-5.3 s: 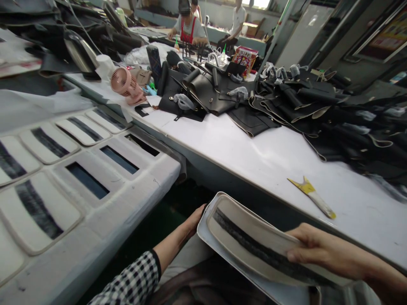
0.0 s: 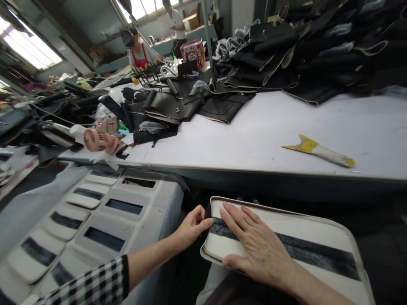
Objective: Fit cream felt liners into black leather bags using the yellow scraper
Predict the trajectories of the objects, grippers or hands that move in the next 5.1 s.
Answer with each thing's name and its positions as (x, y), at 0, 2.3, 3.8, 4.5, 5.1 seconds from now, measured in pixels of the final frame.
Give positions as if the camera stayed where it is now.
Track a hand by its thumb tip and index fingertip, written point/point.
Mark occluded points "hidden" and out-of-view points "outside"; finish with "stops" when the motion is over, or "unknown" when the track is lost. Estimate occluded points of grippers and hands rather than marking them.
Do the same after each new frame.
cream felt liner with black stripe: (286, 247) (266, 242) (261, 238) (258, 239) (264, 239)
black leather bag with cream rim: (283, 258) (269, 252) (263, 246) (260, 248) (263, 247)
left hand: (215, 220)/(204, 221) outside/(367, 277) (351, 303)/(381, 285) (349, 280)/(360, 272) (256, 236)/(267, 230)

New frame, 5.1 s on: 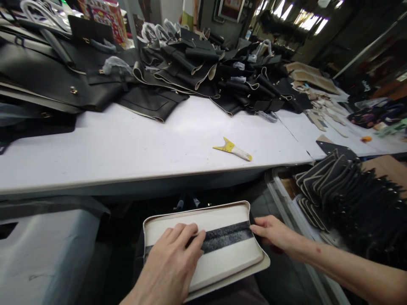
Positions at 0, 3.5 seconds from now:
cream felt liner with black stripe: (205, 244) (214, 226)
black leather bag with cream rim: (205, 252) (199, 220)
left hand: (198, 247)/(207, 234) (232, 221)/(235, 208)
right hand: (247, 230)/(252, 236) (196, 200)/(197, 200)

